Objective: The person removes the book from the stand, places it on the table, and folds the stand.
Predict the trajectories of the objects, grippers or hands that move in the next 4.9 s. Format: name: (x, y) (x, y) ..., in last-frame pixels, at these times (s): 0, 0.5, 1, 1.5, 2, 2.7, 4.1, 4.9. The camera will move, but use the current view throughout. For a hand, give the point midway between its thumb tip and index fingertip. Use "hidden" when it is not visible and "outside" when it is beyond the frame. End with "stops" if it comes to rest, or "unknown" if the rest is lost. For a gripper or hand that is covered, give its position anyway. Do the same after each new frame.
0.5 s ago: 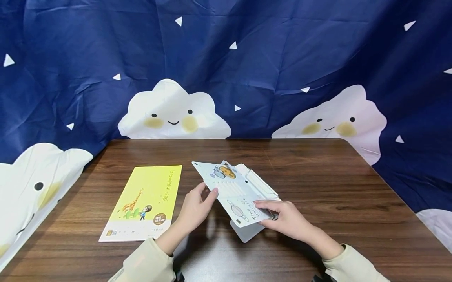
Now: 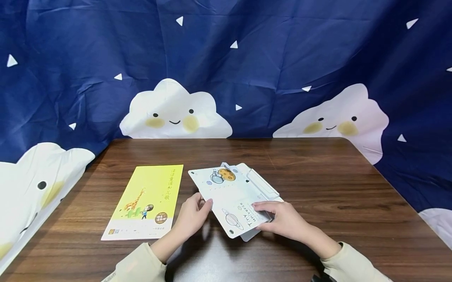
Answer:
left hand: (215, 202) (212, 214) (211, 219) (211, 220) (210, 221) (210, 218) (209, 198) (209, 194)
right hand: (259, 217) (258, 222) (258, 223) (259, 221) (272, 203) (278, 204) (280, 212) (278, 218)

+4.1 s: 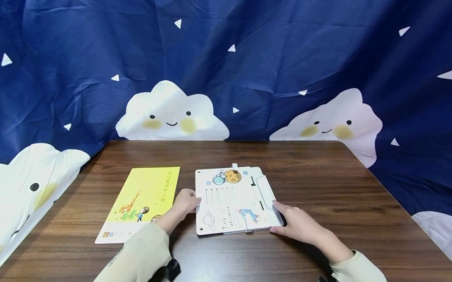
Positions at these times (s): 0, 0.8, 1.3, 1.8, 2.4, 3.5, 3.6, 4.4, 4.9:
right hand: (277, 214) (275, 220) (274, 221) (271, 221) (268, 220) (250, 219) (250, 219) (247, 168) (245, 168)

